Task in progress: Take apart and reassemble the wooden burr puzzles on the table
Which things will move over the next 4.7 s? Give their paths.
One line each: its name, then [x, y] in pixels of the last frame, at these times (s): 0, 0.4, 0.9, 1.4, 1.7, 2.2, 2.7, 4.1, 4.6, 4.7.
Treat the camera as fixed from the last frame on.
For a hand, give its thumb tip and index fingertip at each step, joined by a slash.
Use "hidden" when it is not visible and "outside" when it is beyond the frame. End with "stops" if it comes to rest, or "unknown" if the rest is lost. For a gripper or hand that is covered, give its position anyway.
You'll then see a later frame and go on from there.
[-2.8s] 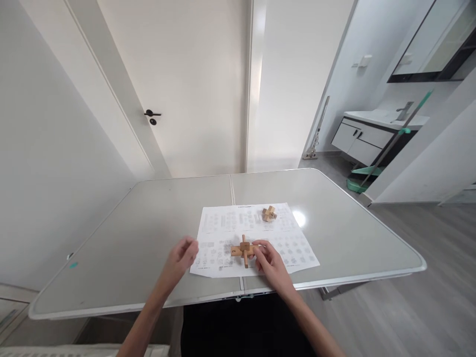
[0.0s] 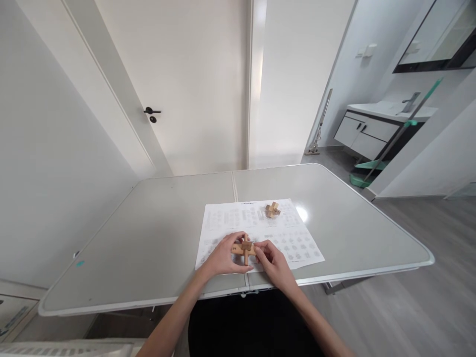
brown notched wooden plank: hidden hidden hidden hidden hidden hidden [253, 243] [263, 242] stops
left hand: [250, 270]/[249, 237] [251, 270]/[249, 237] [252, 271]/[249, 234] [252, 265]/[251, 237] [250, 265]/[249, 231] [248, 260]/[246, 229] [249, 260]/[245, 233] [253, 268]/[252, 240] [252, 263]/[251, 238] [252, 262]/[251, 238]
right hand: [256, 248]/[254, 249] [257, 249]/[255, 249] [258, 245]/[254, 246] [260, 250]/[254, 242] [259, 252]/[254, 248] [251, 254]/[250, 230] [257, 250]/[254, 233] [260, 258]/[256, 254] stops

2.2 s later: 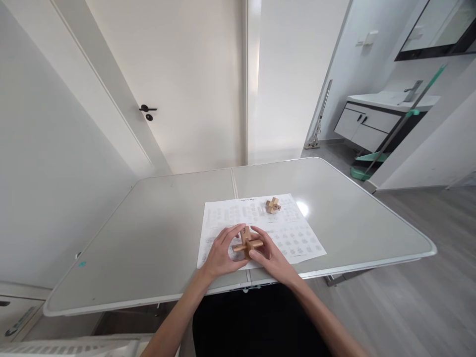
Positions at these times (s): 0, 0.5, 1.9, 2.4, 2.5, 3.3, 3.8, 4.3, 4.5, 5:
brown notched wooden plank: hidden [254, 240] [263, 239] stops
left hand: [248, 256]/[246, 226] [250, 256]/[245, 230] [254, 264]/[252, 236] [253, 259]/[251, 235] [253, 258]/[251, 234] [253, 255]/[256, 241] [242, 249]/[254, 239] [241, 243]/[251, 243] [243, 245]/[252, 243] [245, 246]/[252, 243]
right hand: [251, 250]/[250, 227] [257, 246]/[254, 229] [261, 254]/[257, 250] [261, 256]/[257, 253] [261, 255]/[257, 253] [261, 256]/[257, 253] stops

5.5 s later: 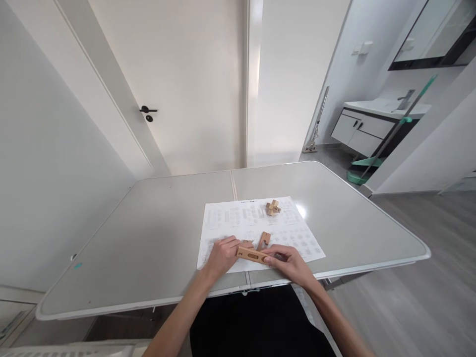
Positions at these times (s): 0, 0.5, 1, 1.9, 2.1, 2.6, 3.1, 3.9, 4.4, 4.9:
brown wooden plank with closed slot: [252, 255] [249, 254] [246, 257] [270, 250] [270, 250] [270, 249] [248, 244] [233, 229] [224, 212] [221, 214]
brown notched wooden plank: [264, 241] [264, 241] [264, 241] [264, 241] [264, 241] [261, 243] [241, 238] [228, 227] [218, 212] [215, 211]
brown notched wooden plank: [245, 244] [245, 243] [245, 244] [240, 239] [239, 239] [238, 238] [234, 239] hidden hidden [210, 213]
left hand: [244, 246]/[251, 247] [243, 247]/[251, 243] [243, 248]/[253, 243] [241, 241]/[238, 247] [241, 240]/[239, 246] [238, 239]/[237, 239] [242, 242]/[243, 229] [234, 231]/[233, 217] [223, 215]/[220, 202] [210, 215]/[208, 208]
right hand: [264, 258]/[260, 256] [263, 255]/[259, 254] [261, 258]/[257, 258] [278, 234]/[274, 239] [277, 235]/[272, 239] [274, 233]/[270, 237] [256, 232]/[250, 232] [269, 244]/[264, 245] [269, 245]/[263, 246] [268, 240]/[265, 241]

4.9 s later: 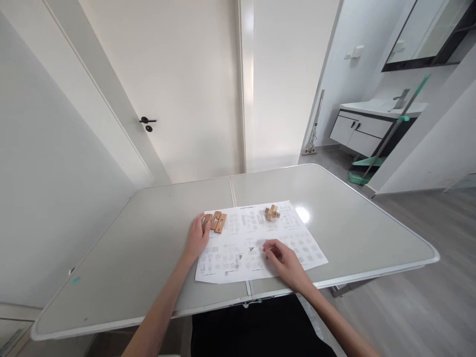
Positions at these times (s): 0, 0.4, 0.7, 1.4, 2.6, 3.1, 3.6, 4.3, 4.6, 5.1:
light wooden burr puzzle: [272, 213] [270, 212] [257, 220] [241, 239] [256, 253] [250, 240] [242, 234] [247, 236] [249, 238] [258, 242]
left hand: [208, 223]/[207, 215] [207, 229]/[204, 222] [218, 234]/[218, 226] [251, 250]/[247, 232] [267, 271]/[262, 237] [260, 247]/[257, 229] [237, 224]/[243, 222] [241, 235]/[250, 229] [253, 245]/[259, 234] [259, 253]/[250, 237]
right hand: [267, 248]/[264, 249] [273, 215]/[279, 219] [263, 217]/[268, 229] [249, 249]/[254, 252] [255, 259]/[252, 253] [250, 253]/[251, 235] [252, 243]/[250, 236] [262, 247]/[259, 240] [254, 247]/[250, 246] [276, 238]/[276, 240]

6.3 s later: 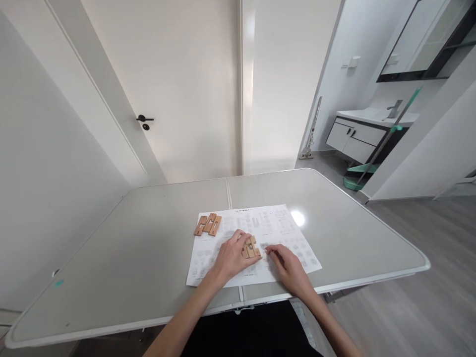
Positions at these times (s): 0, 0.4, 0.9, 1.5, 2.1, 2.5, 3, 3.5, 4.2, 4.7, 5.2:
brown wooden plank with closed slot: [215, 225] [215, 225] [215, 225] [215, 225] [215, 225] [215, 225] [215, 225] [225, 230] [239, 237] [243, 240] [259, 253]
brown notched wooden plank: [210, 222] [210, 222] [210, 222] [210, 222] [210, 222] [210, 222] [210, 222] [220, 226] [235, 232] [240, 234] [254, 246]
brown notched wooden plank: [201, 225] [201, 225] [201, 225] [201, 225] [201, 225] [201, 225] [202, 223] hidden hidden [237, 227] [250, 236]
light wooden burr puzzle: [250, 249] [197, 251] [199, 246] stops
left hand: [260, 258]/[254, 240] [207, 252]/[198, 242] [195, 239]/[187, 233] [179, 232]/[179, 234] [179, 232]/[180, 234] [179, 232]/[180, 234] [203, 225]/[200, 228] unknown

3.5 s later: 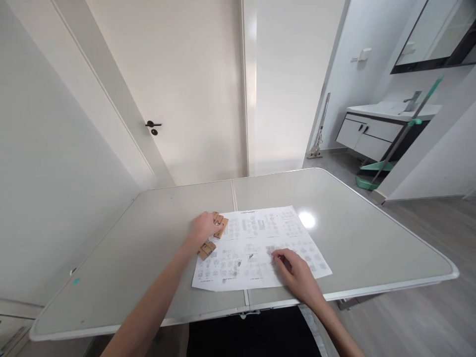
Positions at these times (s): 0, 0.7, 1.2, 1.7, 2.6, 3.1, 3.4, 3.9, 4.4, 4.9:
brown wooden plank with closed slot: [230, 232] [244, 238] [248, 242] [264, 256] [264, 257] [268, 269] [269, 269] [272, 270] [262, 278] [271, 272]
brown notched wooden plank: [225, 228] [240, 233] [244, 236] [259, 248] [247, 258] [250, 269] [251, 271] [255, 271] [266, 275] [267, 273]
brown notched wooden plank: hidden hidden [241, 229] [254, 238] [256, 251] stops
right hand: [277, 258]/[273, 258] [277, 258]/[273, 257] [278, 257]/[273, 258] [277, 258]/[274, 253] [263, 281]/[268, 244] [269, 299]/[273, 254] [271, 300]/[274, 256] [271, 310]/[273, 246] [265, 325]/[260, 256] [277, 316]/[269, 251]

